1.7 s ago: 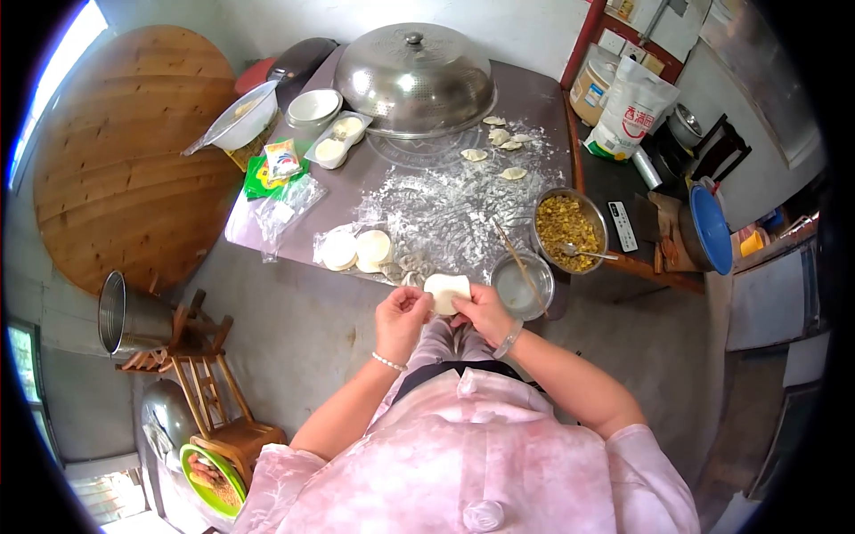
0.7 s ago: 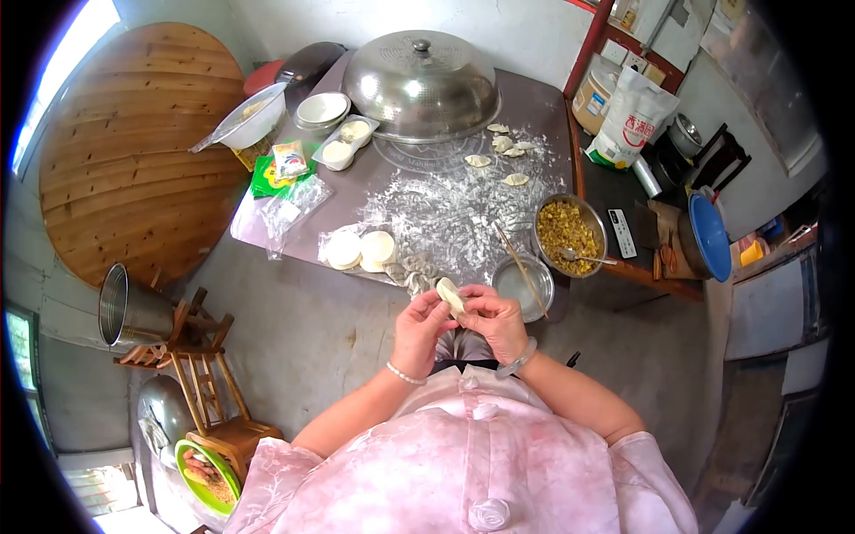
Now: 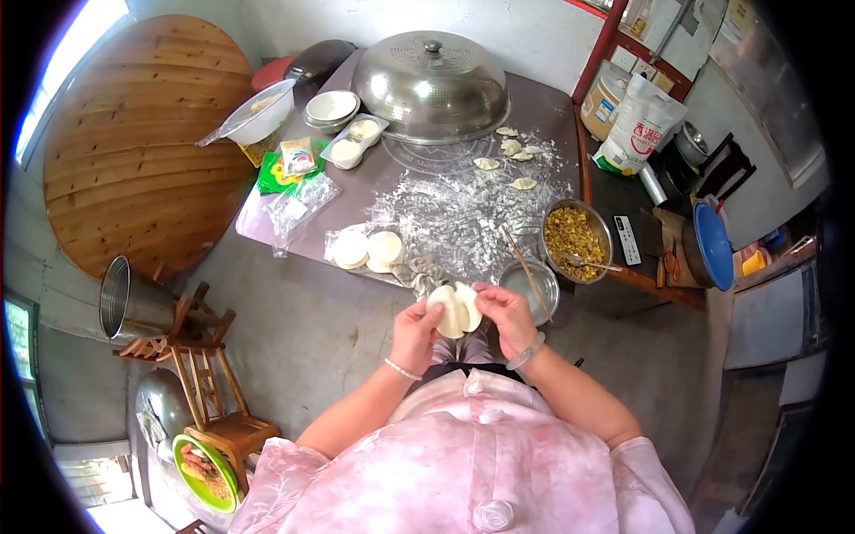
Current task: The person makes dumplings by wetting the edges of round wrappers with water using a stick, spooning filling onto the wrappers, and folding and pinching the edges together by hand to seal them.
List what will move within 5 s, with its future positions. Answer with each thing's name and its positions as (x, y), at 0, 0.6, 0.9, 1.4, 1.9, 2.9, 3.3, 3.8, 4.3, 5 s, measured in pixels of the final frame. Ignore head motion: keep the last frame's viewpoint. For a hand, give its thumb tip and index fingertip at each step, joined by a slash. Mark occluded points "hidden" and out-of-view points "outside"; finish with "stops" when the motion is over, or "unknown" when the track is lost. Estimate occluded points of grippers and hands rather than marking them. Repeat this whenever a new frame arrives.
round dumpling wrapper: (466, 307) (490, 292) (495, 288) (457, 294) (456, 297) (462, 301) (463, 305) (464, 305) (465, 306) (481, 300)
round dumpling wrapper: (445, 311) (385, 249) stops
metal spoon: (590, 263) (590, 263) (590, 263) (590, 263) (590, 263) (590, 263) (590, 262) (596, 273) (576, 273) (582, 262)
flat wooden stick: (526, 270) (526, 270) (526, 270) (526, 270) (530, 260) (563, 274) stops
left hand: (441, 303)/(449, 301) (370, 245)/(368, 239) (417, 272)/(425, 269) (434, 274)/(465, 271) (441, 279)/(454, 264) (444, 279)/(466, 269) (443, 282)/(466, 273) (446, 283)/(468, 274) (446, 284)/(468, 274) (457, 271)/(488, 270)
right hand: (478, 299)/(472, 296) (510, 282)/(505, 284) (515, 279)/(510, 280) (539, 269)/(536, 265) (527, 293)/(529, 269) unknown

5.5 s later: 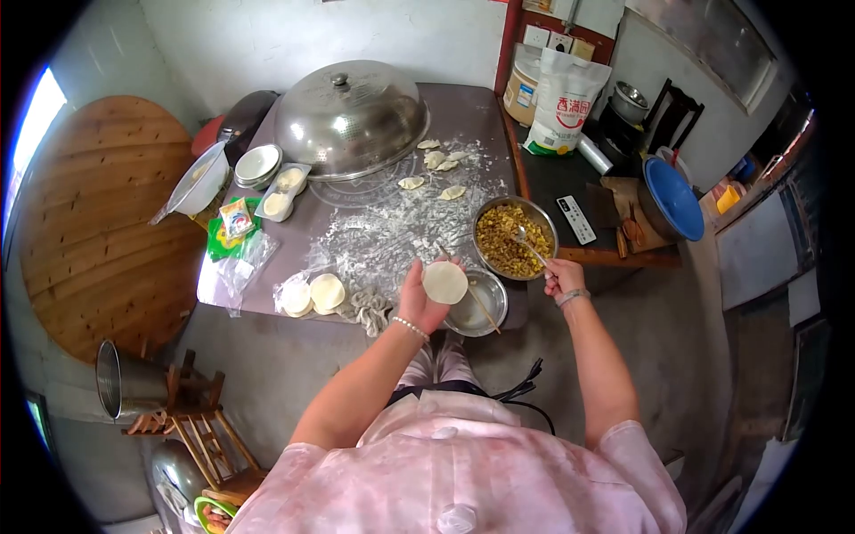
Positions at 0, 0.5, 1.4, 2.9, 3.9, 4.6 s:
round dumpling wrapper: (444, 282) (472, 249) (465, 256) (409, 321) (421, 317) (426, 328)
metal spoon: (532, 247) (531, 241) (509, 250) (527, 268) stops
flat wooden stick: (478, 302) (478, 302) (478, 302) (488, 304) (463, 325) (454, 321)
left hand: (415, 260)/(446, 255) (444, 226)/(472, 224) (443, 236)/(467, 230) (377, 299)/(414, 292) (393, 299)/(421, 286) (400, 305)/(434, 297)
right hand: (549, 259)/(545, 264) (557, 256)/(551, 261) (536, 274)/(531, 271) (516, 314)/(507, 310) (506, 345)/(499, 334) (507, 328)/(499, 318)

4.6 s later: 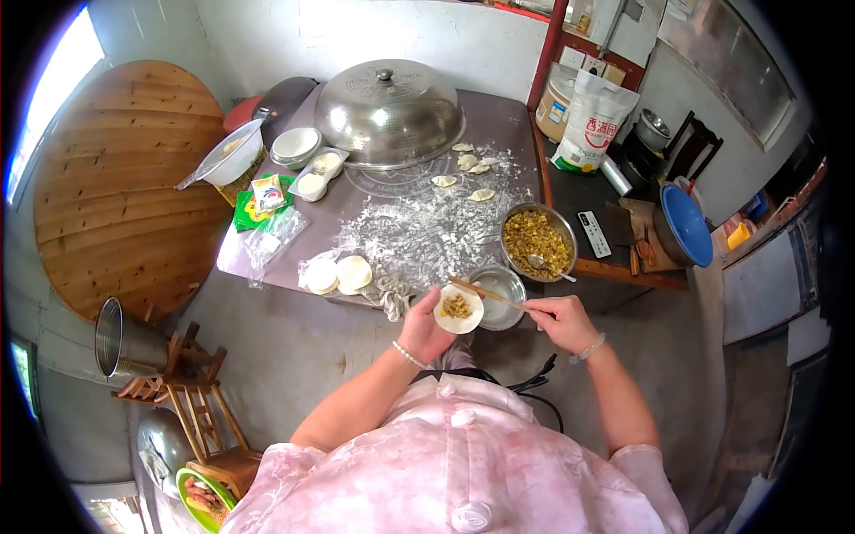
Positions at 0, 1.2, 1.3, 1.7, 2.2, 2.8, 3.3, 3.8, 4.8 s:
round dumpling wrapper: (458, 308) (451, 288) (455, 288) (455, 287) (458, 290) (453, 296) (465, 301) (470, 305) (453, 284)
flat wooden stick: (493, 296) (524, 304) (519, 306) (505, 317) (491, 320) (516, 301) (526, 293) (500, 283) (477, 308)
left hand: (437, 284)/(468, 280) (424, 267)/(453, 261) (427, 265)/(456, 260) (427, 265)/(456, 258) (433, 268)/(462, 259) (416, 269)/(459, 264) (423, 268)/(475, 274) (428, 267)/(484, 276) (402, 265)/(455, 255)
right hand: (533, 315)/(526, 305) (557, 324)/(549, 316) (553, 326)/(544, 317) (543, 330)/(534, 319) (531, 334)/(523, 323) (541, 315)/(538, 313) (556, 313)/(547, 300) (543, 297)/(533, 288) (519, 328)/(511, 316)

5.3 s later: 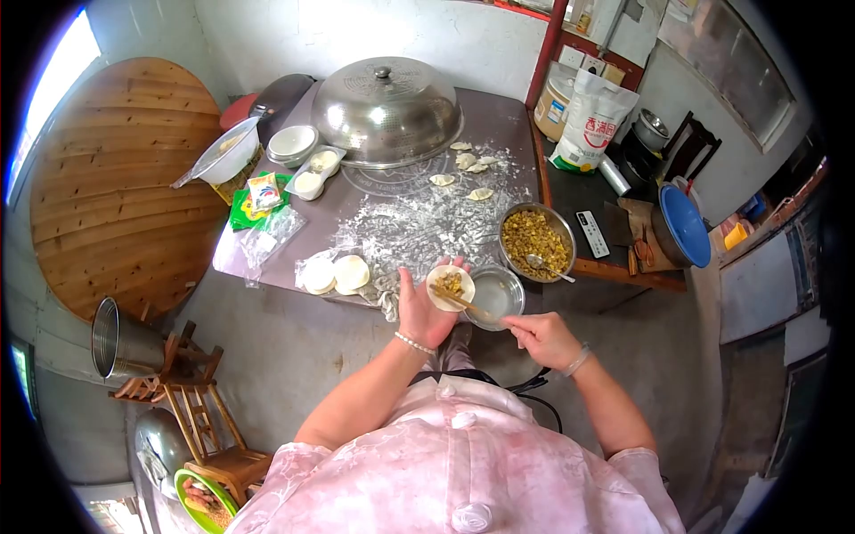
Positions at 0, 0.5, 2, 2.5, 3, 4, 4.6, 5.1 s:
round dumpling wrapper: (449, 287) (446, 295) (467, 309) (473, 311) (478, 315) (497, 316) (495, 316) (490, 319)
flat wooden stick: (473, 307) (495, 279) (494, 270) stops
left hand: (399, 269)/(449, 258) (402, 271)/(452, 264) (434, 281)/(481, 281) (443, 285)/(492, 287) (454, 289)/(500, 282) (479, 320)/(482, 310) (484, 327)/(479, 317) (486, 324)/(484, 308)
right hand: (513, 332)/(507, 320) (506, 292)/(508, 287) (490, 317)/(493, 311) (496, 304)/(500, 301) (499, 310)/(504, 292) (512, 308)/(524, 285) (511, 307)/(522, 282) (500, 315)/(509, 287)

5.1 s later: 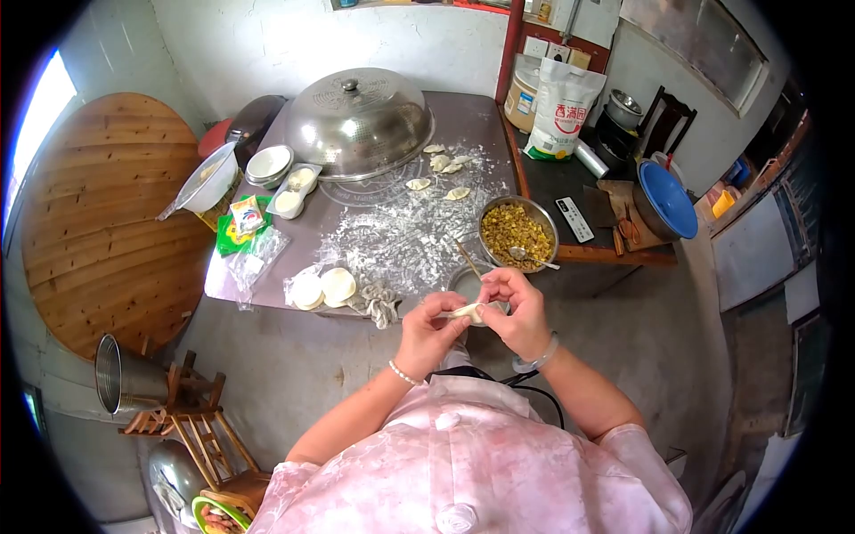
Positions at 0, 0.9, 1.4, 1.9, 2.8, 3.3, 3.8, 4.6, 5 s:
left hand: (468, 320)/(465, 304) (454, 314)/(452, 300) (464, 318)/(467, 314) (464, 320)/(462, 314) (466, 319)/(464, 315) (473, 328)/(472, 321) (471, 323)/(471, 316) (476, 327)/(474, 322) (468, 323)/(468, 315)
right hand: (479, 309)/(484, 280) (475, 321)/(476, 309) (475, 320)/(476, 308) (472, 324)/(474, 320) (485, 317)/(489, 313) (485, 322)/(487, 318) (478, 321)/(480, 312) stops

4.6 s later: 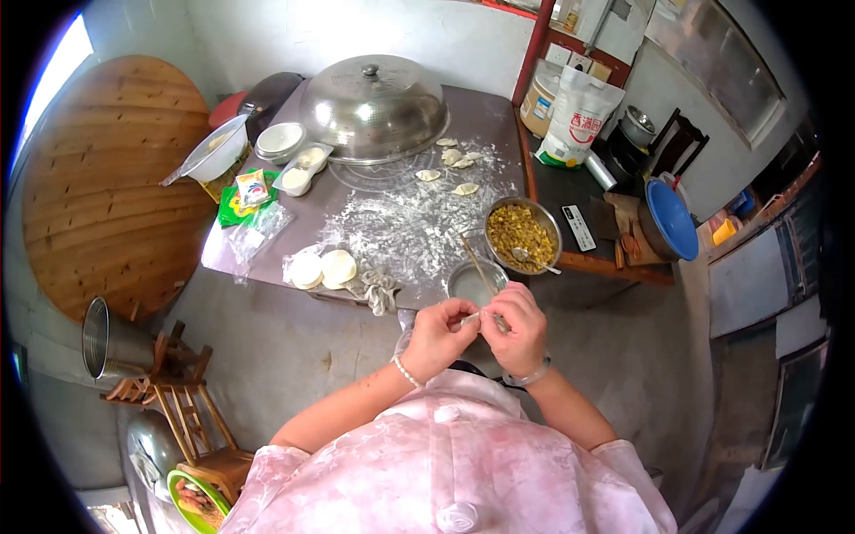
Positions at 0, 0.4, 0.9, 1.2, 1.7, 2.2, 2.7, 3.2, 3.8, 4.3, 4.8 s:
round dumpling wrapper: (478, 319) (480, 316) (477, 316) (480, 320) (474, 325) (471, 295) (469, 298) (458, 280) (444, 162) stops
left hand: (479, 320)/(477, 315) (472, 315)/(471, 308) (470, 317)/(467, 313) (473, 321)/(471, 316) (459, 317)/(460, 313) (474, 326)/(477, 323) (464, 325)/(467, 326) (397, 296)/(401, 312) (389, 300)/(394, 315) (361, 314)/(360, 315) (339, 283)/(341, 267)
right hand: (487, 310)/(489, 302) (481, 311)/(482, 306) (479, 315)/(483, 313) (482, 316)/(484, 311) (474, 317)/(465, 315) (470, 289)/(469, 287) (464, 289)/(463, 288) (458, 269)/(451, 272) (496, 235)/(491, 233) (534, 290)/(528, 288) (531, 302)/(525, 300)

